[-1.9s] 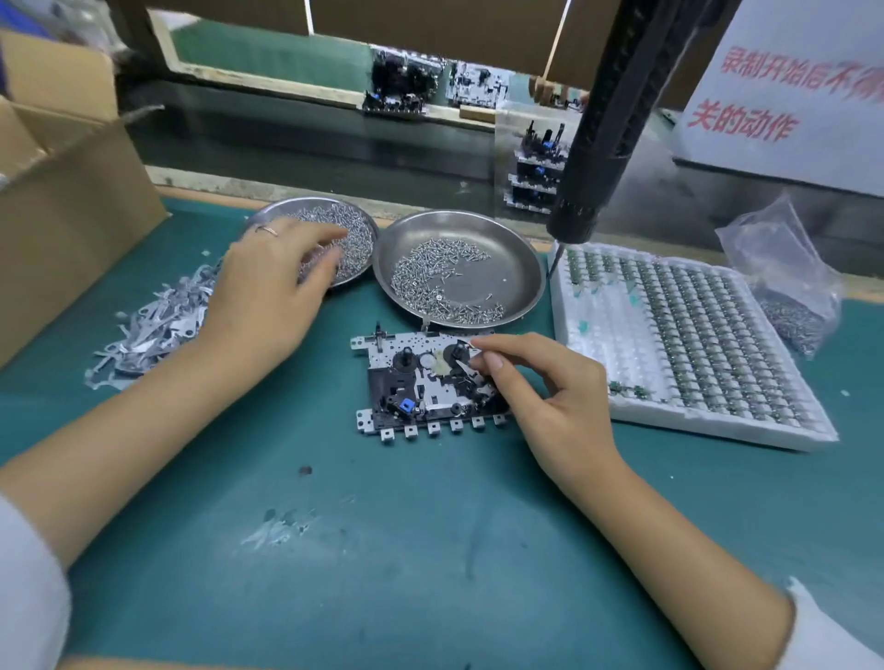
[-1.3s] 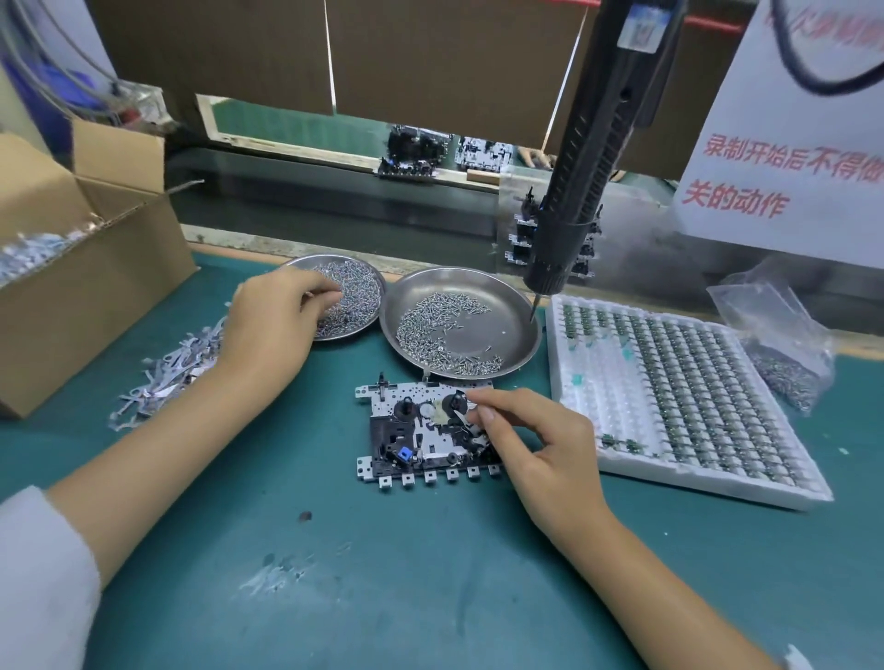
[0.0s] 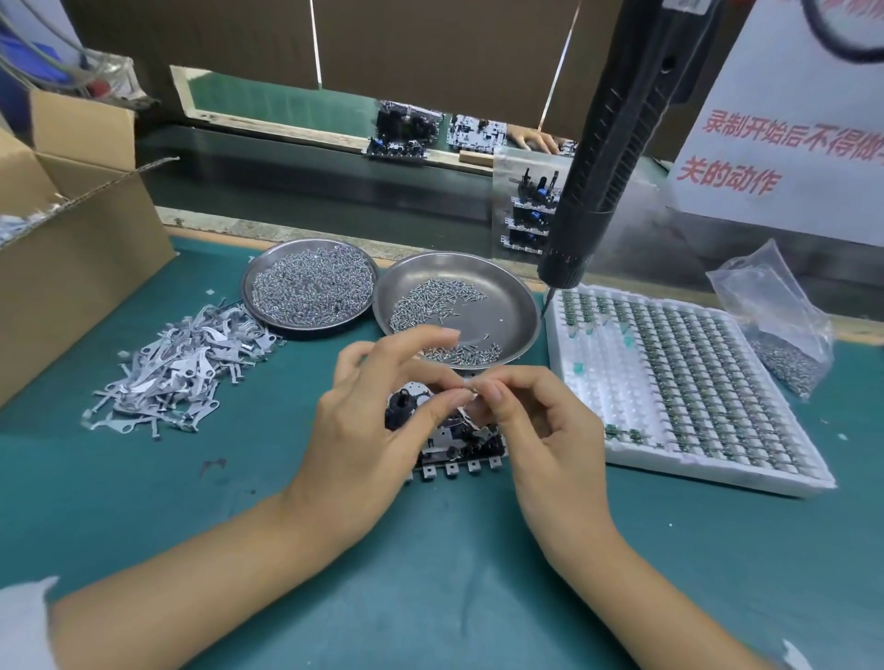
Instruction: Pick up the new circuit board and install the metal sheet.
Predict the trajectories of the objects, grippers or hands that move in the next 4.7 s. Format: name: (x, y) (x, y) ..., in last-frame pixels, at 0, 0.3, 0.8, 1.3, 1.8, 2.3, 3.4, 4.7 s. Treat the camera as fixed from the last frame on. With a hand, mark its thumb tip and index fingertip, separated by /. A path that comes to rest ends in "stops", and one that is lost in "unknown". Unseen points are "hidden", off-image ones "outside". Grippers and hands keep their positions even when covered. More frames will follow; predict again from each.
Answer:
left hand: (472, 393)/(461, 331) (352, 304)/(355, 295) (327, 295)/(327, 296) (464, 411)/(454, 412) (439, 352)/(438, 359) (414, 347)/(401, 330) (450, 382)/(431, 344) (422, 354)/(425, 342)
right hand: (483, 382)/(468, 389) (494, 369)/(481, 376) (478, 385)/(474, 385) (485, 376)/(480, 378) (494, 359)/(484, 356) (433, 346)/(426, 324) (443, 380)/(437, 348) (596, 321)/(570, 314)

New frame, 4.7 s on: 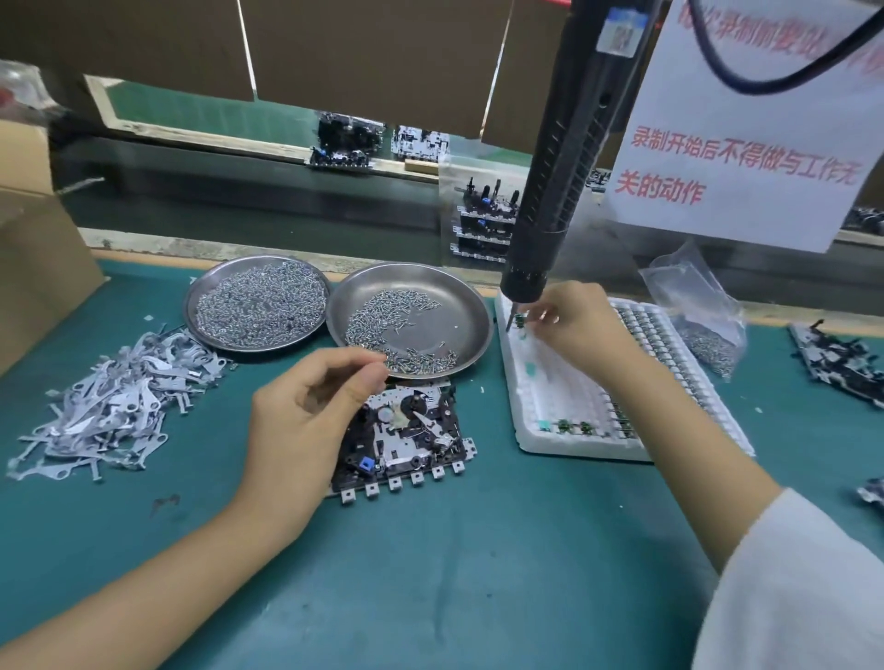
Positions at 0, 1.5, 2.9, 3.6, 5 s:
small green and silver component: (524, 316) (430, 380) (419, 397) (397, 442) (403, 455)
left hand: (383, 369)/(386, 357) (408, 398)/(409, 371) (422, 404)/(421, 379) (359, 383)/(374, 365) (405, 469)/(410, 445)
right hand: (545, 322)/(522, 317) (444, 392)/(431, 374) (426, 405)/(418, 382) (405, 453)/(396, 439) (478, 280)/(534, 212)

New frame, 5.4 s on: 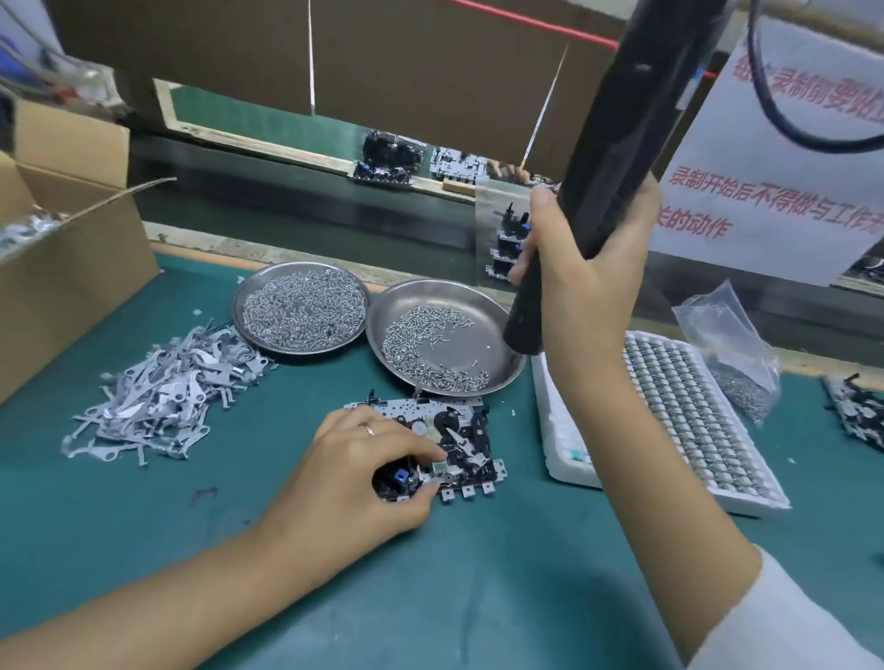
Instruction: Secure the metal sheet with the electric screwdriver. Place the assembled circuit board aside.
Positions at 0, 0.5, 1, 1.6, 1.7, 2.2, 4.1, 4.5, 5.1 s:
black and silver mechanism board: (514, 225) (514, 225) (514, 225) (514, 225) (514, 225) (514, 225) (514, 225) (514, 225) (574, 219)
black electric screwdriver: (615, 152) (569, 267) (561, 271) (564, 271) (592, 270) (564, 269) (572, 157) stops
left hand: (446, 487)/(452, 459) (443, 486)/(440, 464) (436, 488)/(438, 466) (433, 487)/(437, 465) (435, 487)/(442, 461) (436, 486)/(444, 456) (446, 267)/(452, 246) unknown
right hand: (541, 189)/(595, 159) (488, 299)/(514, 285) (477, 306)/(503, 307) (476, 310)/(505, 308) (500, 304)/(524, 299) (484, 302)/(513, 296) (465, 417)/(448, 380) (478, 407)/(470, 355) (479, 399)/(477, 349)

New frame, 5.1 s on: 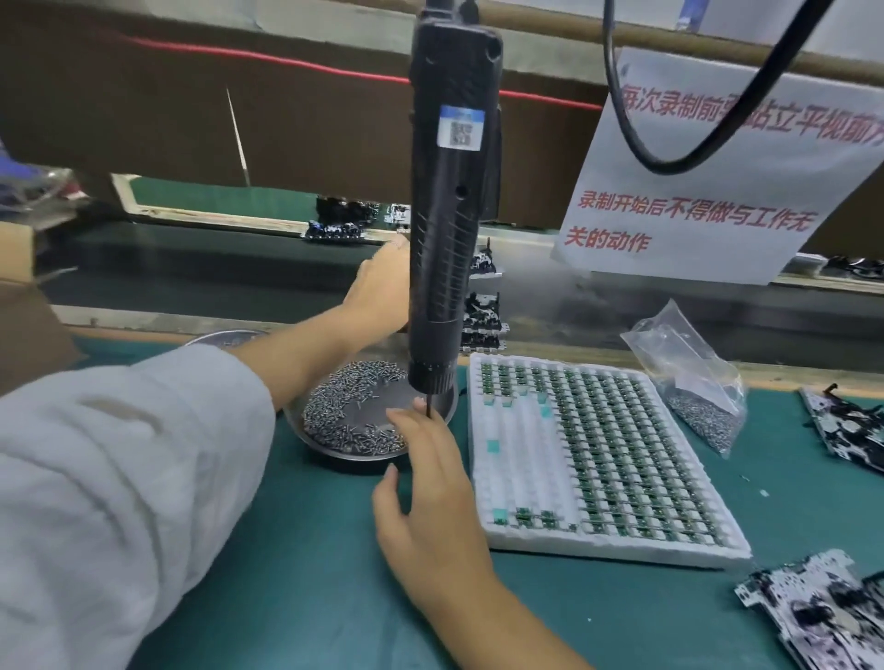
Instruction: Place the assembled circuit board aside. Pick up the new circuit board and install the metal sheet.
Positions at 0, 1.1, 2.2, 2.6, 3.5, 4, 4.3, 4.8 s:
black and silver mechanism board: (479, 263) (305, 522) (291, 538) stops
flat silver metal lever: hidden hidden (304, 524) (297, 532) (292, 547) (292, 549) (295, 560) (305, 553)
left hand: (406, 270)/(406, 255) (160, 463)/(147, 455) (292, 534)/(311, 523) (290, 548)/(307, 522) (294, 546)/(298, 523) (292, 552)/(296, 526) (298, 559)/(309, 512) (296, 555)/(303, 510)
right hand: (389, 464)/(387, 408) (305, 583)/(287, 523) (332, 514)/(325, 499) (330, 524)/(309, 507) (321, 554)/(303, 517) (332, 544)/(306, 529) (346, 545)/(314, 542) (324, 551)/(328, 535)

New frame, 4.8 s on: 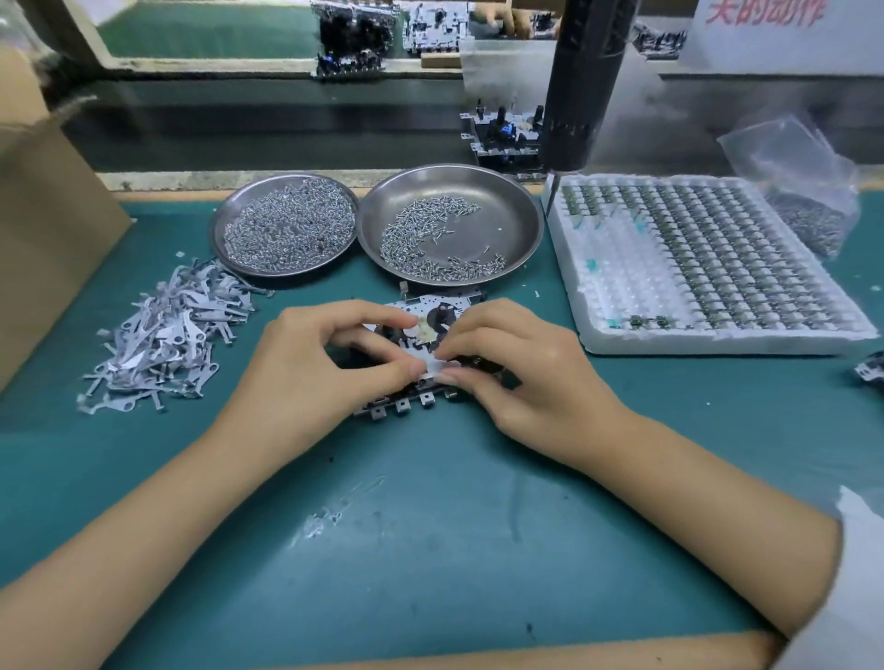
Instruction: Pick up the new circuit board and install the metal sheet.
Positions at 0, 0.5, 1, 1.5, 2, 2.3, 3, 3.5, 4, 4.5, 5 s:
flat silver metal lever: (432, 365) (432, 365) (460, 336) stops
left hand: (425, 366)/(424, 324) (429, 366)/(430, 330) (436, 367)/(432, 325) (304, 244)/(297, 217) (282, 213)/(281, 224) (291, 207)/(300, 202) (365, 253)/(370, 230) (405, 271)/(403, 254) (410, 271)/(408, 261) (416, 277)/(415, 267) (421, 277)/(417, 265)
right hand: (444, 366)/(444, 353) (451, 356)/(456, 363) (474, 309)/(465, 321) (478, 300)/(468, 312) (471, 305)/(465, 315) (471, 305)/(462, 315) (468, 263)/(466, 266) (469, 242)/(458, 225) (483, 227)/(469, 214) (470, 269)/(468, 257) (477, 242)/(459, 232)

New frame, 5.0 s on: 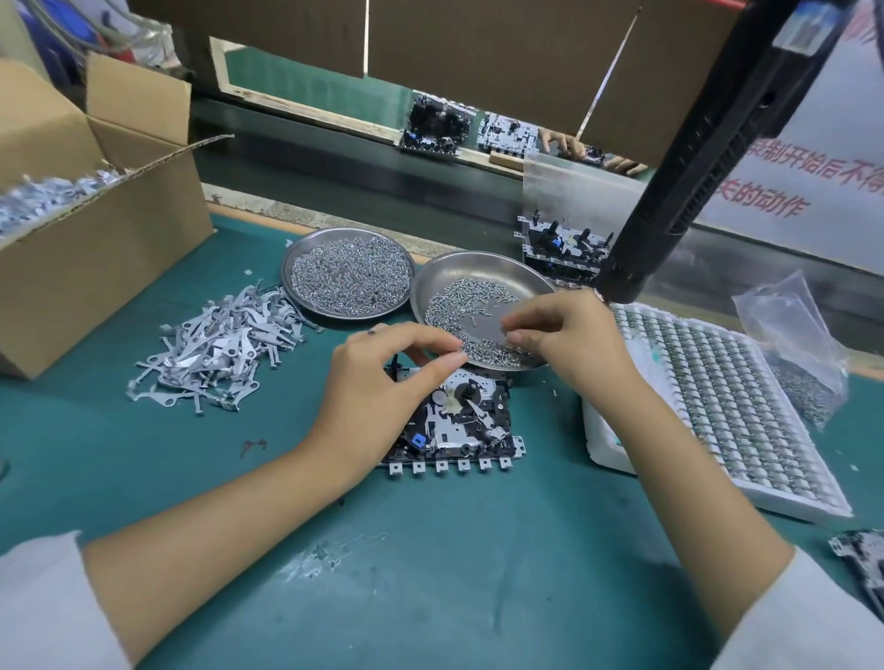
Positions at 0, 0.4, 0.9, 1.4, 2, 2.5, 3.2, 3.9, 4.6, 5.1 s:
small green and silver component: hidden hidden hidden hidden hidden (610, 325) (628, 359) (493, 380) (495, 383) (485, 381)
left hand: (464, 358)/(465, 348) (480, 363)/(471, 336) (483, 373)/(475, 336) (481, 373)/(472, 339) (498, 389)/(504, 361) (458, 345)/(458, 333) (470, 365)/(474, 341) (488, 380)/(496, 355) (488, 387)/(494, 366) (494, 388)/(497, 355)
right hand: (512, 334)/(500, 322) (491, 356)/(495, 331) (483, 371)/(493, 348) (481, 374)/(491, 351) (510, 390)/(498, 370) (637, 334)/(606, 321) (623, 356)/(624, 354) (494, 392)/(497, 363) (495, 391)/(493, 365) (491, 389)/(484, 370)

